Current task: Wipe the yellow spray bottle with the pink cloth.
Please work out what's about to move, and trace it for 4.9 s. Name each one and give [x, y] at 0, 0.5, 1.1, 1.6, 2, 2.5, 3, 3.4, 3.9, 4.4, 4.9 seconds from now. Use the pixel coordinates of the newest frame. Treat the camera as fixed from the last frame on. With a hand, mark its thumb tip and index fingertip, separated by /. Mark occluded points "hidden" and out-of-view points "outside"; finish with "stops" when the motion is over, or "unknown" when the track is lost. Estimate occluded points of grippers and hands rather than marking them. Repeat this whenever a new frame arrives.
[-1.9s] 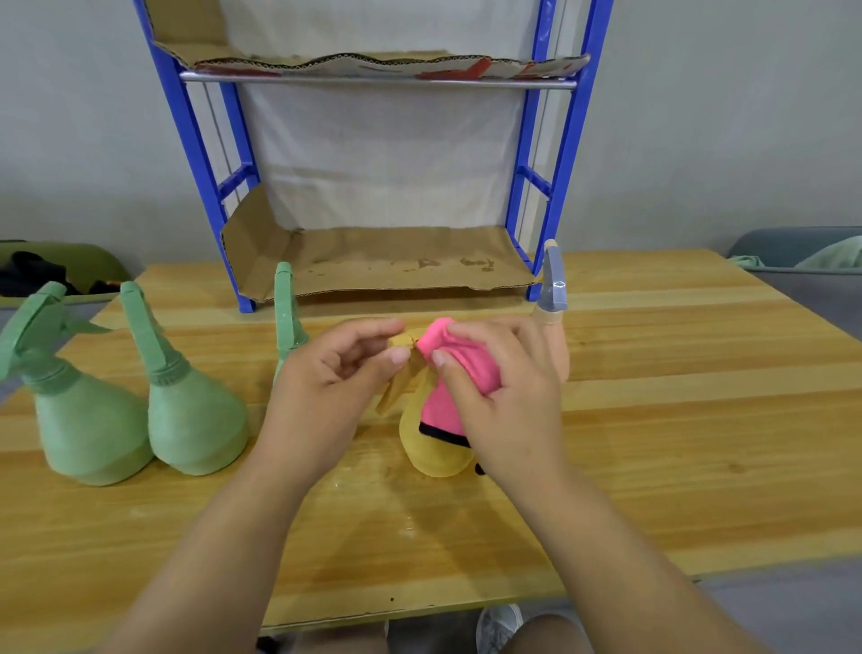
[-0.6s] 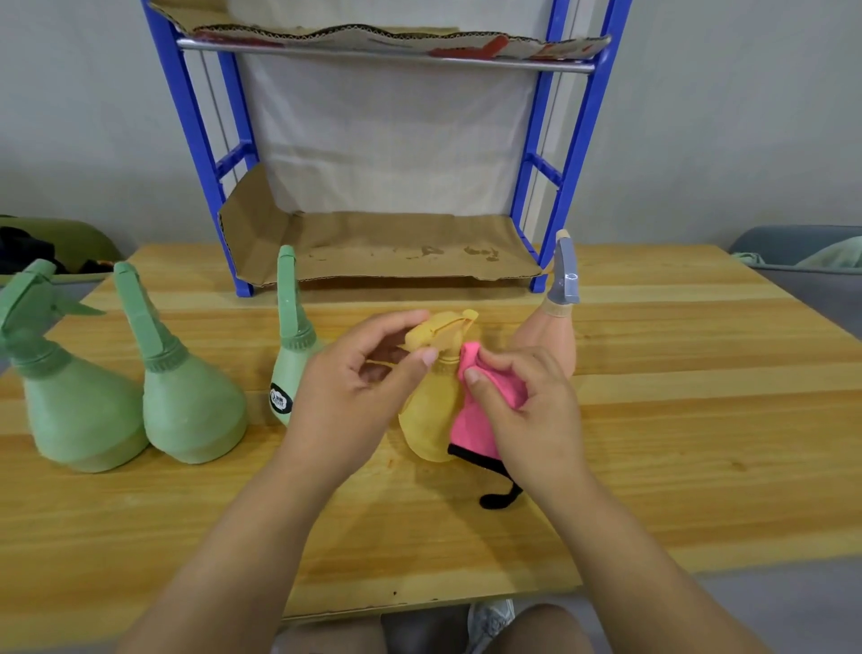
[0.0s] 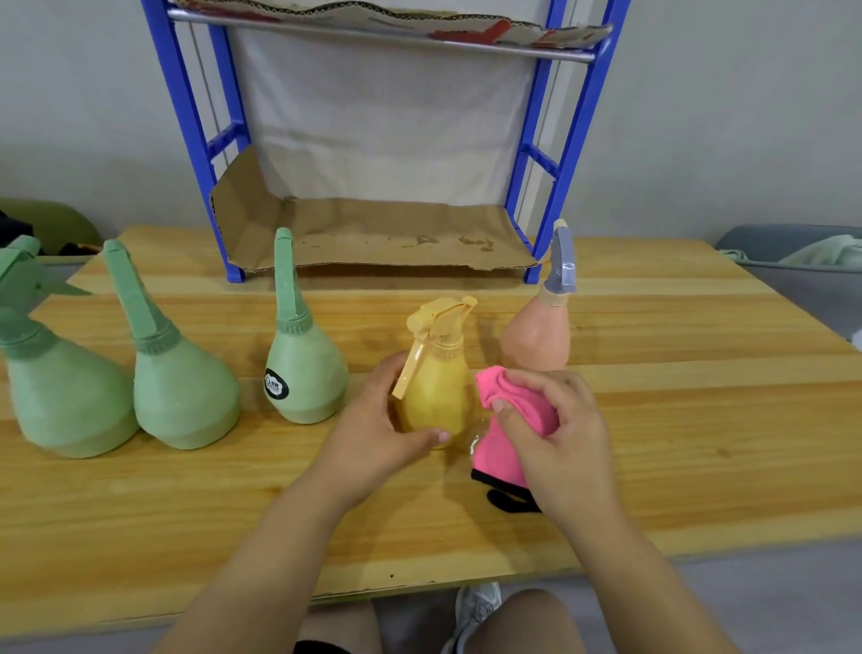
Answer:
yellow spray bottle: [436, 378] [432, 361] [457, 304] [503, 277] [530, 277] [532, 285] [528, 298] [524, 308] [529, 294] [524, 301] [534, 302]
pink cloth with black trim: [509, 432] [518, 423] [499, 344] [539, 344] [556, 348] [559, 357] [563, 346] [558, 349] [547, 352] [554, 351] [571, 365]
left hand: [454, 437]/[435, 354] [466, 419]/[420, 349] [490, 389]/[443, 313] [497, 365]/[466, 288] [501, 326]/[474, 274] [486, 319]/[474, 294] [497, 335]/[476, 313] [520, 385]/[476, 302] [488, 346]/[487, 291] [494, 344]/[477, 316] [515, 376]/[485, 312]
right hand: [492, 402]/[497, 374] [505, 398]/[509, 361] [499, 324]/[495, 272] [553, 285]/[524, 259] [579, 267]/[527, 255] [580, 267]/[524, 263] [581, 280]/[536, 255] [577, 279]/[524, 275] [578, 276]/[527, 278] [571, 268]/[521, 274] [572, 277]/[530, 268]

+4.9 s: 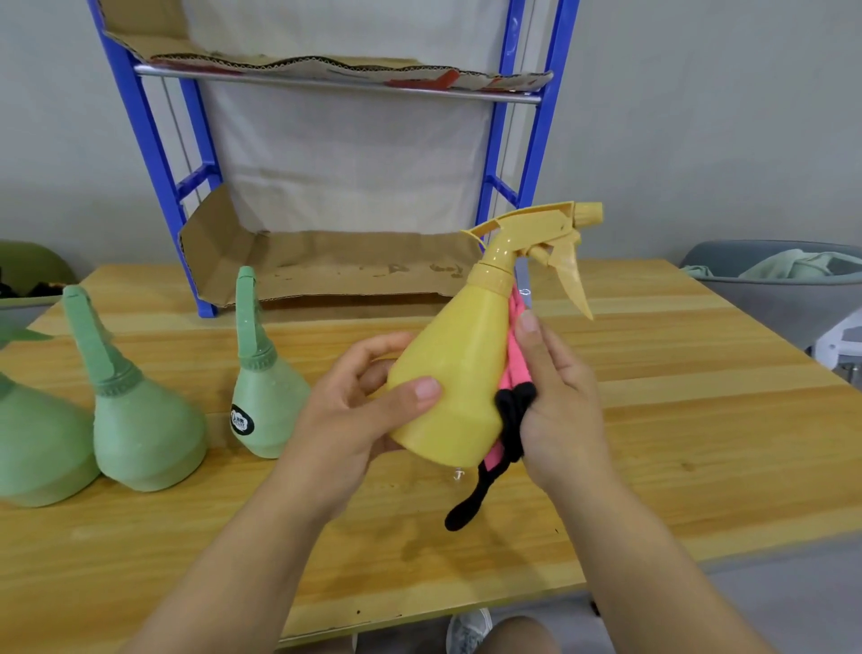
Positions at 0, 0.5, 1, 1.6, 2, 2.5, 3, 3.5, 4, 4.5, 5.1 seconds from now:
yellow spray bottle: [470, 334] [464, 340] [479, 329] [489, 335] [426, 300] [461, 299] [461, 305] [455, 301] [479, 310] [459, 309] [457, 323]
pink cloth with black trim: [513, 391] [503, 387] [514, 383] [533, 386] [494, 387] [519, 400] [528, 400] [505, 390] [529, 407] [520, 398] [526, 419]
left hand: [447, 407]/[435, 343] [473, 435]/[448, 348] [434, 363]/[448, 338] [476, 410]/[470, 357] [479, 386]/[414, 339] [463, 384]/[458, 335] [479, 423]/[447, 336] [469, 409]/[451, 321] [458, 360]/[445, 312] [478, 422]/[451, 340] [457, 433]/[453, 345]
right hand: [509, 308]/[471, 301] [508, 307]/[468, 306] [525, 308]/[487, 301] [533, 306]/[491, 315] [516, 341]/[484, 320] [536, 333]/[488, 329] [535, 330]/[477, 356] [535, 347]/[493, 329] [553, 331]/[498, 319] [542, 336]/[495, 330] [524, 334]/[482, 353]

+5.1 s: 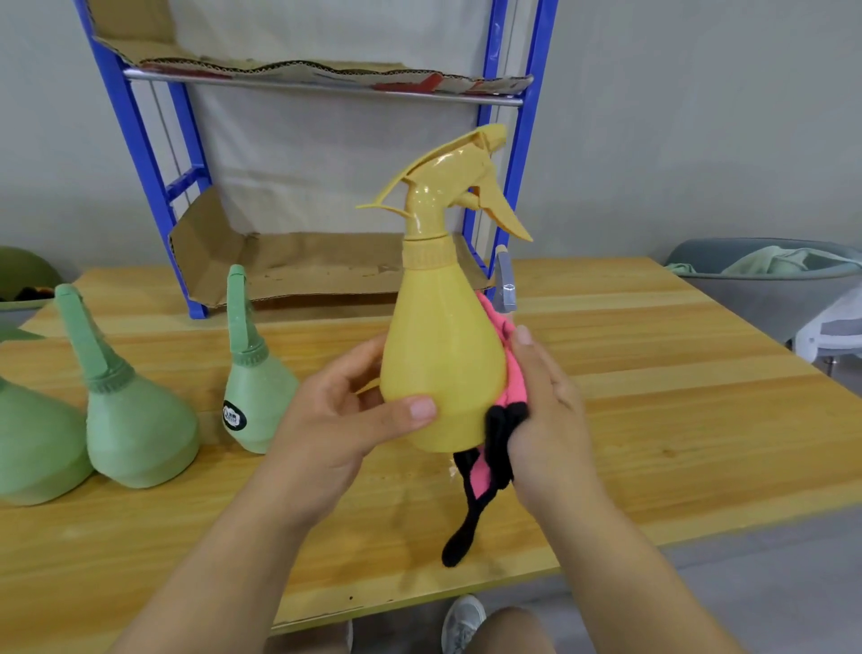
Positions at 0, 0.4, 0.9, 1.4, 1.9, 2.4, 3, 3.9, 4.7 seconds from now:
yellow spray bottle: [439, 310] [435, 323] [396, 353] [390, 382] [401, 375] [407, 364] [414, 349] [411, 351] [424, 326]
pink cloth with black trim: [506, 402] [489, 405] [458, 413] [479, 418] [479, 412] [495, 402] [447, 302] [475, 343] [522, 391]
left hand: [438, 411]/[437, 334] [454, 416]/[426, 342] [422, 415]/[395, 352] [423, 437]/[380, 375] [433, 427]/[378, 369] [422, 417]/[387, 364] [433, 401]/[391, 356] [422, 405]/[395, 359] [428, 374]/[401, 332]
right hand: [504, 322]/[463, 339] [501, 335]/[452, 353] [461, 367]/[437, 356] [465, 386]/[453, 359] [464, 382]/[457, 356] [479, 371]/[476, 351] [437, 301]/[418, 278] [469, 355]/[437, 329] [508, 382]/[493, 351]

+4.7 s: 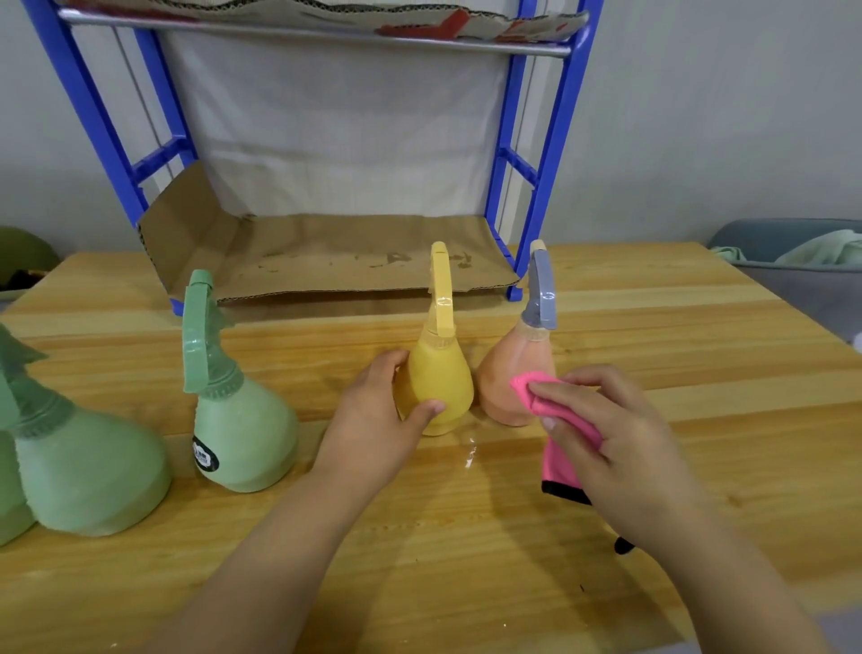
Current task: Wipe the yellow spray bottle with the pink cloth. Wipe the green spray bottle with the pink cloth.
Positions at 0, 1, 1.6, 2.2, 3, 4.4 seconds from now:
yellow spray bottle: [439, 351] [400, 368] stops
pink cloth with black trim: [563, 434] [390, 482] [438, 478] [337, 389] [355, 384] [295, 488]
green spray bottle with black label: [230, 395] [230, 395] [304, 456] [308, 466] [306, 464] [264, 474]
left hand: [442, 400]/[411, 345] [240, 413]/[188, 354] [317, 450]/[301, 403] [311, 469]/[298, 432] [309, 472]/[296, 428] [213, 454]/[241, 395]
right hand: [544, 420]/[526, 380] [358, 454]/[348, 435] [407, 461]/[402, 409] [311, 368]/[294, 322] [322, 353]/[296, 317] [282, 441]/[277, 417]

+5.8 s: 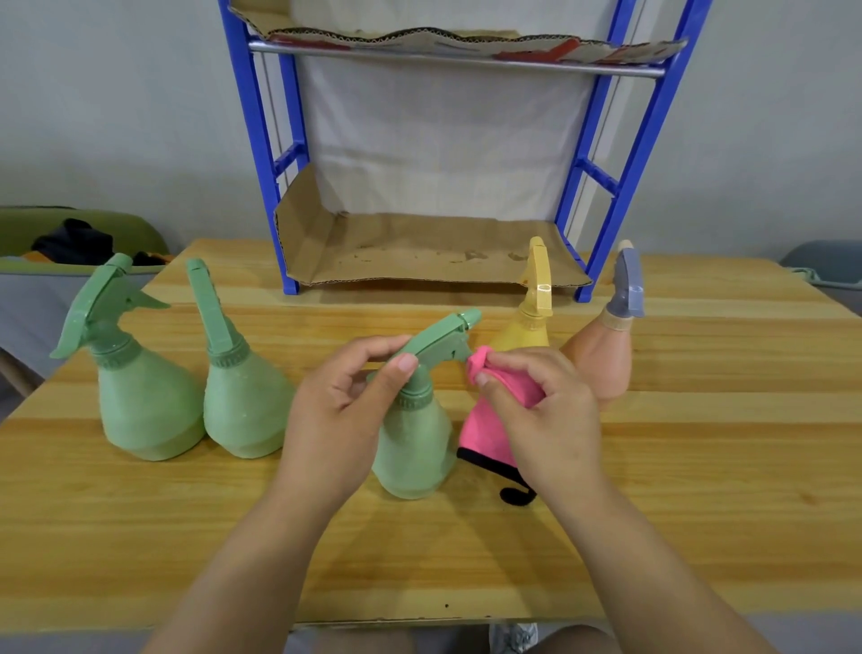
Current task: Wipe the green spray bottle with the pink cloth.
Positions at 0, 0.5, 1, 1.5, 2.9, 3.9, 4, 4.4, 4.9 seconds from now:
pink cloth with black trim: [494, 418] [503, 432] [500, 449] [489, 470] [442, 405] [462, 424] [462, 426] [473, 440] [484, 406]
green spray bottle with black label: [415, 411] [406, 416] [401, 420] [398, 422] [415, 428] [420, 421] [419, 422] [424, 423] [427, 425]
left hand: [415, 358]/[426, 337] [396, 347]/[419, 328] [393, 349]/[414, 324] [394, 347]/[416, 321] [377, 351]/[392, 327] [385, 347]/[409, 331] [394, 346]/[412, 332] [400, 360]/[416, 331] [410, 376]/[421, 337]
right hand: [474, 374]/[473, 354] [474, 377]/[472, 355] [469, 401]/[463, 375] [453, 426]/[447, 398] [434, 365]/[437, 336] [452, 376]/[458, 358] [449, 378]/[457, 360] [458, 384]/[465, 370] [475, 342]/[454, 319]

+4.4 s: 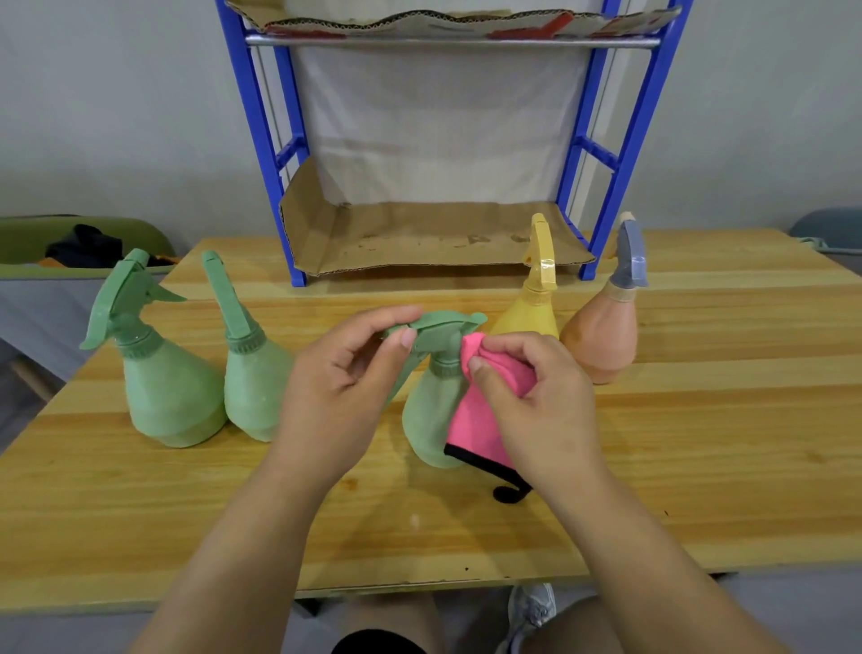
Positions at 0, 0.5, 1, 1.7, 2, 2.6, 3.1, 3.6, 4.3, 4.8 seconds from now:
pink cloth with black trim: [485, 410] [494, 376] [516, 427] [530, 416] [496, 394] [519, 384] [545, 378] [568, 363] [565, 356] [557, 343]
green spray bottle with black label: [438, 391] [440, 393] [444, 395] [453, 378] [451, 349] [469, 333] [501, 323] [509, 313] [506, 321] [500, 305]
left hand: [411, 332]/[425, 304] [422, 347]/[430, 310] [437, 391]/[405, 322] [472, 422]/[449, 361] [482, 410]/[453, 334] [459, 387]/[454, 336] [498, 414]/[466, 324] [479, 378]/[466, 303] [475, 346]/[460, 326] [478, 363]/[454, 311]
right hand: [467, 357]/[474, 343] [483, 316]/[461, 294] [514, 368]/[502, 346] [518, 394]/[523, 337] [500, 369]/[490, 327] [513, 349]/[505, 287] [557, 318]/[540, 275] [578, 318]/[557, 269] [550, 328]/[557, 282] [551, 328]/[557, 271]

